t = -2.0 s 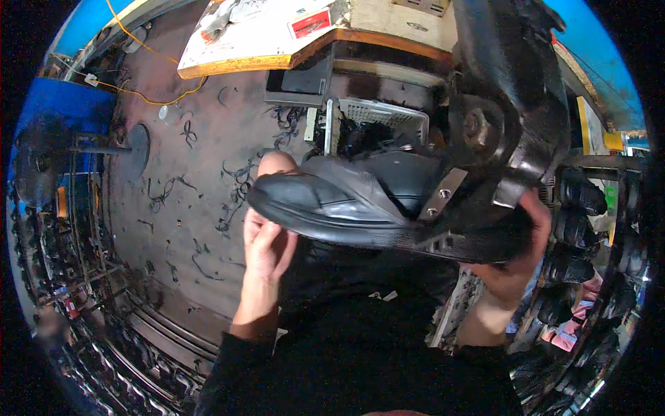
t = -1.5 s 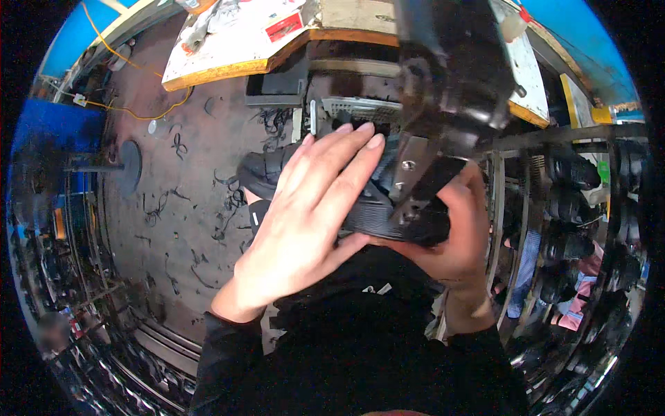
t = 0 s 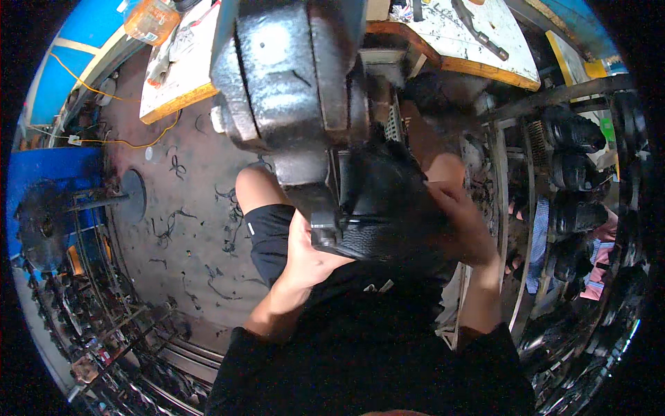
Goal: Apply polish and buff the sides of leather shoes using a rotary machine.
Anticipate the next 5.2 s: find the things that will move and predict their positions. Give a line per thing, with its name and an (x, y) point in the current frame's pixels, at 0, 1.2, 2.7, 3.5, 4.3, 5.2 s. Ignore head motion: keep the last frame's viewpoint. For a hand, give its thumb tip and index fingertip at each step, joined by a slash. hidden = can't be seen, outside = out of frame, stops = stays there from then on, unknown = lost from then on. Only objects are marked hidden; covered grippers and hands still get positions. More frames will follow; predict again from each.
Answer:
black leather shoe: (379, 208) (397, 196) (535, 368) (526, 350) hidden hidden
black leather shoe: hidden hidden (527, 397) (518, 391) (446, 217) (459, 203)
left hand: (364, 253)/(333, 194) (374, 244)/(347, 187) (359, 187)/(356, 177) (357, 167)/(357, 159) (364, 256)/(361, 181) (357, 257)/(306, 191)
right hand: (431, 226)/(421, 186) (453, 211)/(432, 169) (512, 381)/(532, 385) (506, 399)/(512, 405) (516, 267)/(525, 233) (571, 221)/(559, 180)

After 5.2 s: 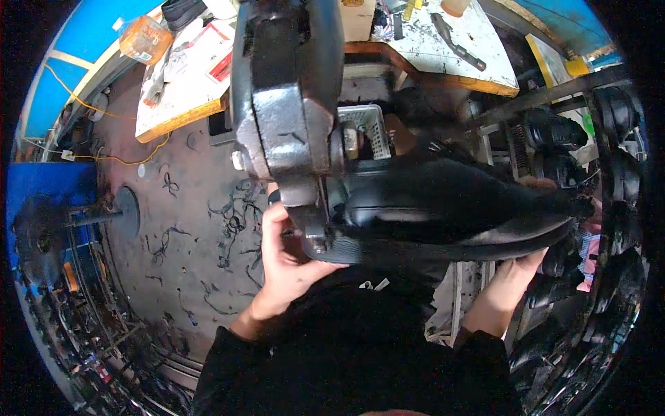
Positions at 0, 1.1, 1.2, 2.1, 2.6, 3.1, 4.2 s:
black leather shoe: (436, 211) (292, 205) (306, 211) (375, 215) (389, 204) (327, 205) (352, 227)
left hand: (348, 265)/(298, 207) (260, 266)/(200, 206) (319, 256)/(278, 192) (337, 255)/(310, 205) (302, 239)/(286, 192) (250, 230)/(250, 197) (342, 264)/(294, 192)
right hand: (550, 218)/(536, 182) (351, 235)/(353, 183) (347, 240)/(350, 184) (406, 216)/(409, 162) (482, 186)/(505, 132) (425, 230)/(460, 161) (391, 239)/(385, 195)

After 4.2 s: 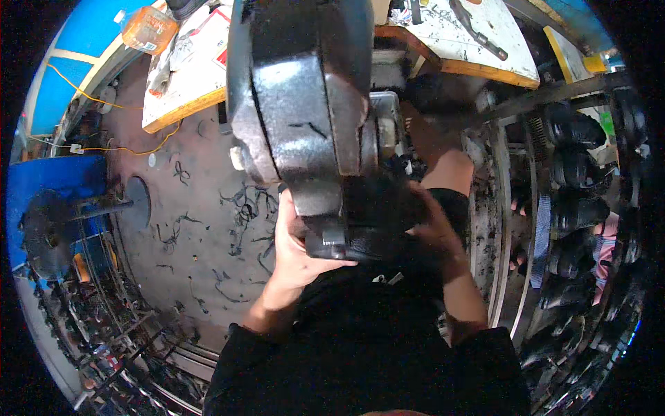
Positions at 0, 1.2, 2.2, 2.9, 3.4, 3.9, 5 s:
black leather shoe: (369, 220) (523, 404) (534, 370) hidden hidden hidden hidden
black leather shoe: hidden hidden outside (429, 200) (449, 209) (383, 207) (327, 205)
left hand: (359, 260)/(308, 183) (379, 196)/(387, 183) (411, 234)/(421, 217) (371, 262)/(324, 178) (377, 256)/(338, 193) (296, 244)/(253, 177) (338, 238)/(336, 180)
right hand: (409, 233)/(402, 186) (484, 415)/outside outside (511, 233)/(511, 185) (543, 199)/(535, 168) (488, 200)/(484, 144) (348, 236)/(359, 162)

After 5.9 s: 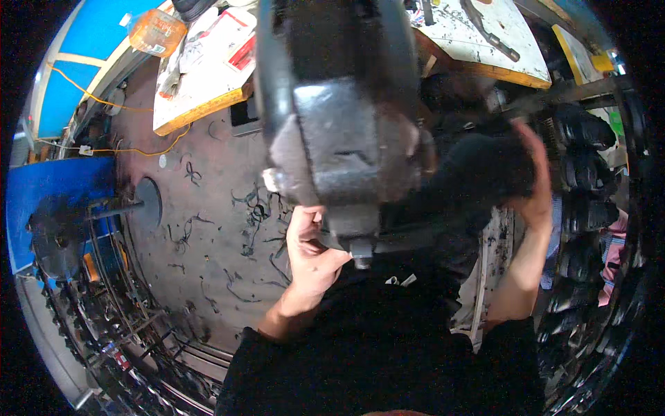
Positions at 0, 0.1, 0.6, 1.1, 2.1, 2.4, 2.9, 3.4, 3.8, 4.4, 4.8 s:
black leather shoe: (442, 198) (451, 194) (410, 211) (314, 212) (389, 227) (395, 218) (403, 214) (432, 210) (440, 214) (543, 338) outside
left hand: (353, 250)/(310, 189) (345, 249)/(318, 194) (297, 230)/(299, 197) (222, 250)/(203, 217) (370, 263)/(333, 191) (354, 249)/(331, 215) (355, 237)/(343, 200) (374, 252)/(355, 213) (333, 249)/(349, 206) (447, 319)/(484, 293) (448, 229)/(455, 226)
right hand: (494, 193)/(517, 125) (511, 192)/(546, 118) (510, 212)/(547, 141) (394, 264)/(423, 168) (411, 240)/(411, 189) (438, 229)/(432, 193) (443, 229)/(437, 190) (494, 218)/(496, 183) (543, 236)/(544, 181) unknown

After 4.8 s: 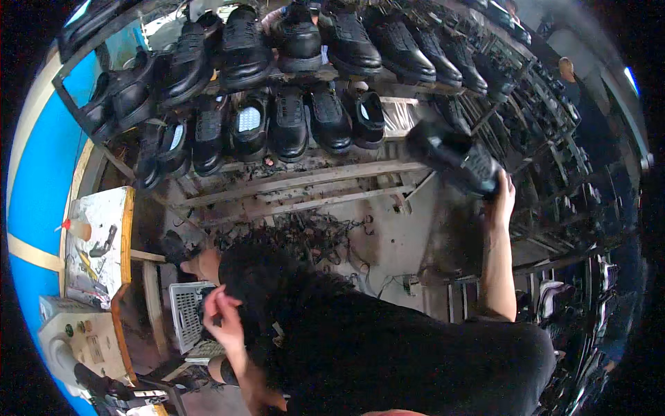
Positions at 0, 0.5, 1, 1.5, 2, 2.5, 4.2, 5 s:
black leather shoe: (454, 158) (418, 110) stops
black leather shoe: (451, 110) (455, 118) (476, 131) (255, 276) (208, 289) (201, 338) (208, 334) (196, 318)
left hand: (224, 298)/(224, 290) (227, 333)/(213, 329) (235, 307)/(226, 299) (221, 355)/(198, 320) (208, 383)/(164, 370) (215, 410)/(192, 409) (201, 379)/(180, 381) (218, 394)/(197, 400)
right hand: (503, 170)/(496, 167) (464, 137)/(472, 130) (487, 126)/(492, 113) (271, 208)/(257, 188) (202, 221)/(192, 202) (172, 297)/(151, 274) (218, 317)/(186, 307) (175, 296)/(125, 267)

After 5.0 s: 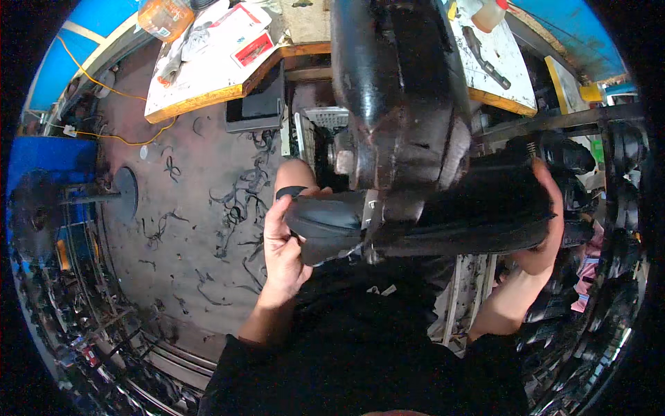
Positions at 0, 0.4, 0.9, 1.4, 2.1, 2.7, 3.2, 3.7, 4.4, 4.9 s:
black leather shoe: (421, 216) (343, 217) (354, 218) (374, 217) (446, 193) (490, 412) (513, 386) hidden hidden hidden
left hand: (311, 242)/(288, 199) (246, 234)/(227, 201) (350, 249)/(350, 172) (369, 259)/(335, 193) (363, 250)/(350, 207) (365, 188)/(369, 171) (351, 190)/(354, 179) (323, 203)/(313, 191) unknown
right hand: (488, 243)/(530, 168) (415, 256)/(438, 173) (375, 255)/(385, 171) (400, 245)/(409, 194) (525, 212)/(558, 142) outside (499, 402)/(504, 401) (455, 197)/(454, 191) (174, 209)/(175, 207) unknown

